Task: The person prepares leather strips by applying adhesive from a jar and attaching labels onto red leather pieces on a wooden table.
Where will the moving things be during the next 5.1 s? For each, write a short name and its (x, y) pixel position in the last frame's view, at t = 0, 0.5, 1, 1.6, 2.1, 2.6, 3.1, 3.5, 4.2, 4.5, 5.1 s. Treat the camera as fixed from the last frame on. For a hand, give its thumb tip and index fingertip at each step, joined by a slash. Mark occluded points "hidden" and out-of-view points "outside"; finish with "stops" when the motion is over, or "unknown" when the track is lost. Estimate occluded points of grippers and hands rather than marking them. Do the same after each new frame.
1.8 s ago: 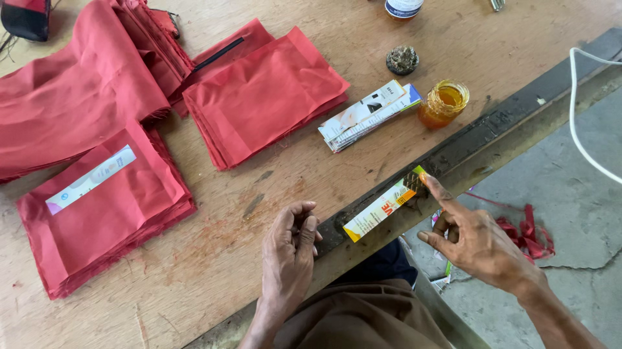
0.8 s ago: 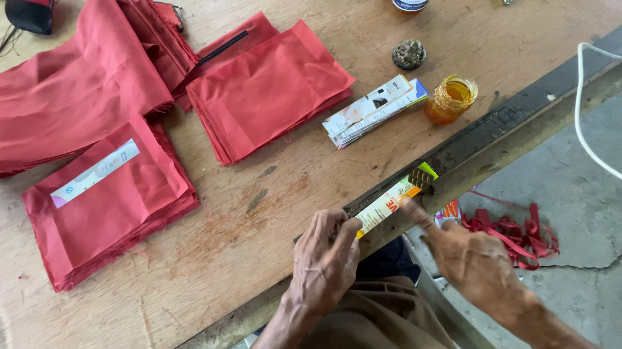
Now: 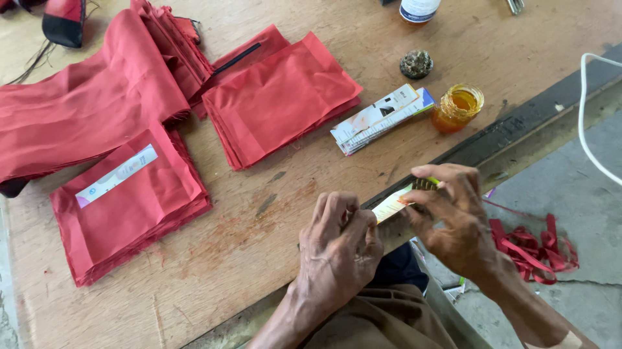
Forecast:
green and yellow printed label strip: (397, 202) (393, 198) (437, 197) (425, 202) (417, 204) (409, 197) (399, 197) (400, 197) (403, 206) (395, 206) (394, 194)
red rectangular leather piece: (281, 97) (281, 97) (281, 97) (281, 97) (284, 93) (282, 93) (279, 90) (277, 96) (269, 185) (278, 220) (283, 237)
left hand: (371, 234)/(368, 224) (366, 233)/(364, 220) (337, 229)/(332, 215) (292, 179)/(275, 172) (277, 143)/(272, 119) (272, 136)/(266, 122) (241, 113)/(251, 97) (285, 151)/(255, 110) (273, 257)/(295, 221) (280, 307)/(300, 273) (283, 324)/(276, 311)
right hand: (402, 212)/(403, 195) (407, 200)/(408, 186) (442, 203)/(448, 186) (462, 203)/(468, 184) (450, 201)/(456, 183) (441, 197)/(445, 177) (434, 198)/(439, 180) (437, 198)/(441, 178) (446, 202)/(450, 188) (445, 198)/(447, 179) (440, 189)/(444, 174)

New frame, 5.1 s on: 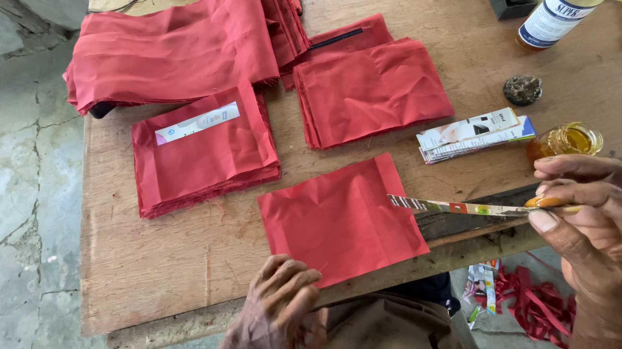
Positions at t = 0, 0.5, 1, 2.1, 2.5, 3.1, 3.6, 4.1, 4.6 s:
green and yellow printed label strip: (480, 208) (489, 211) (485, 202) (487, 201) (477, 206) (417, 218) (376, 219) (416, 232) (369, 222)
red rectangular leather piece: (342, 221) (338, 224) (369, 233) (355, 227) stops
left hand: (324, 304)/(321, 290) (408, 259)/(411, 239) (430, 298)/(424, 249) (292, 193)/(285, 180) (261, 197)/(272, 175) (347, 222)/(345, 223) (304, 228)/(300, 216) (338, 222)/(356, 189) (321, 238)/(313, 236)
right hand: (538, 216)/(549, 202) (553, 218)/(564, 202) (539, 212)/(553, 200) (544, 212)/(556, 196) (532, 218)/(539, 206) (488, 220)/(480, 209) (430, 219)/(424, 210) (479, 238)/(466, 224) (420, 214)/(416, 208)

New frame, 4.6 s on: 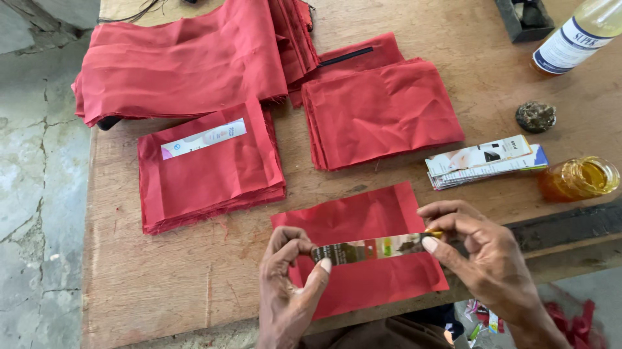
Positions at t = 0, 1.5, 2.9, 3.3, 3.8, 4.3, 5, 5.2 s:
green and yellow printed label strip: (375, 249) (349, 222) stops
left hand: (325, 266)/(317, 262) (313, 240)/(300, 237) (306, 240)/(284, 219) (309, 242)/(285, 217) (309, 242)/(286, 217) (307, 242)/(286, 219) (312, 244)/(260, 213) (312, 242)/(258, 210)
right hand: (429, 244)/(425, 236) (388, 215)/(397, 201) (409, 224)/(436, 183) (417, 218)/(441, 179) (425, 221)/(453, 174) (411, 227)/(407, 183) (407, 237)/(417, 184) (415, 224)/(439, 169)

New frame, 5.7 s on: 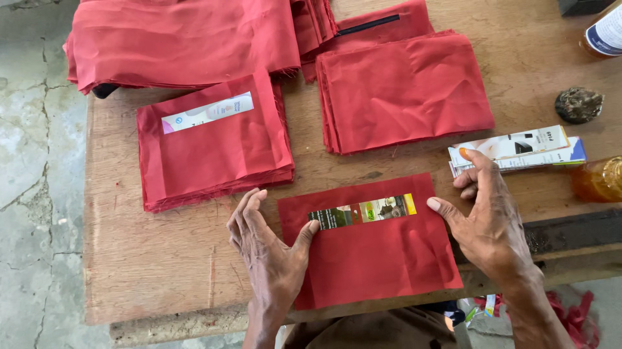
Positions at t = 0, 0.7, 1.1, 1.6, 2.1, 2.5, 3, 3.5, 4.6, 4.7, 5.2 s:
red rectangular leather piece: (368, 242) (368, 242) (368, 242) (368, 242) (368, 242) (368, 242) (368, 242) (368, 242) (368, 242) (364, 242) (384, 271)
left hand: (318, 227)/(263, 193) (317, 227)/(266, 194) (316, 227)/(267, 193) (321, 225)/(270, 191) (315, 226)/(270, 192) (386, 254)/(371, 205) (349, 256)/(318, 212) (311, 259)/(280, 224) (290, 230)/(267, 201) (290, 214)/(279, 200) (347, 267)/(290, 206)
right hand: (429, 205)/(465, 154) (432, 205)/(468, 156) (431, 206)/(470, 155) (345, 256)/(359, 201) (430, 233)/(458, 180) (414, 237)/(439, 184) (428, 232)/(454, 179) (370, 251)/(378, 203) (407, 236)/(430, 183) (416, 232)/(436, 177) (374, 225)/(326, 162)

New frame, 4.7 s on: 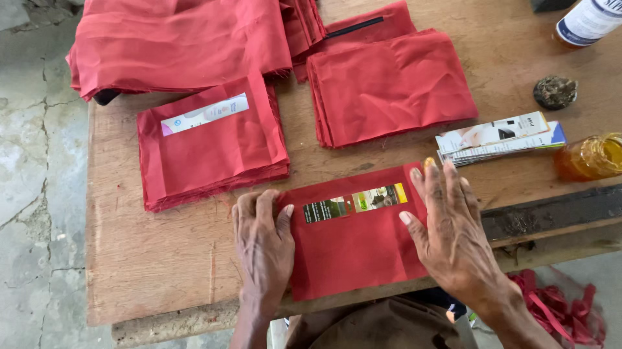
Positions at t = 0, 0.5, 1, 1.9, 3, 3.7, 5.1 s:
green and yellow printed label strip: (354, 203) hidden hidden hidden (210, 114) stops
red rectangular leather piece: (358, 232) (375, 250) (357, 235) (446, 201) (217, 141) (204, 138) (204, 138)
white label strip with black picture: (493, 133) (493, 133) (493, 133) (493, 133) (493, 133) hidden (507, 99)
left hand: (286, 209)/(275, 195) (339, 245)/(285, 189) (315, 229)/(238, 164) (370, 210)/(360, 154) (168, 129)/(116, 104) (290, 122)/(302, 86) (462, 120)/(480, 101)
right hand: (405, 220)/(421, 166) (365, 212)/(317, 154) (369, 218)/(349, 131) (478, 192)/(522, 89) (257, 106)/(271, 44) (456, 120)/(482, 49) outside

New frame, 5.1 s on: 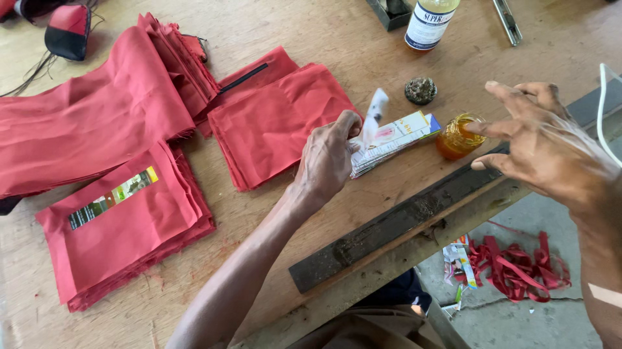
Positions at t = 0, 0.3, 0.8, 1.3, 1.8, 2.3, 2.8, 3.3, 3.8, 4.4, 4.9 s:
white label strip with black picture: (370, 121) (383, 118) (414, 200) (427, 219) (416, 230) (412, 231) (411, 233) (404, 230) stops
left hand: (347, 144)/(355, 126) (366, 148)/(383, 131) (387, 217)/(382, 202) (391, 239)/(391, 229) (378, 246)/(381, 237) (375, 250)/(379, 240) (374, 252)/(377, 243) (353, 248)/(350, 237) (356, 251)/(349, 239) (305, 246)/(306, 239) (318, 250)/(320, 240)
right hand: (495, 175)/(510, 157) (483, 162)/(475, 126) (490, 171)/(487, 128) (490, 178)/(485, 132) (499, 244)/(556, 187) (440, 275)/(453, 201) (425, 282)/(433, 208) (392, 312)/(375, 247) (438, 273)/(451, 213) (423, 274)/(422, 203) (402, 299)/(369, 250)

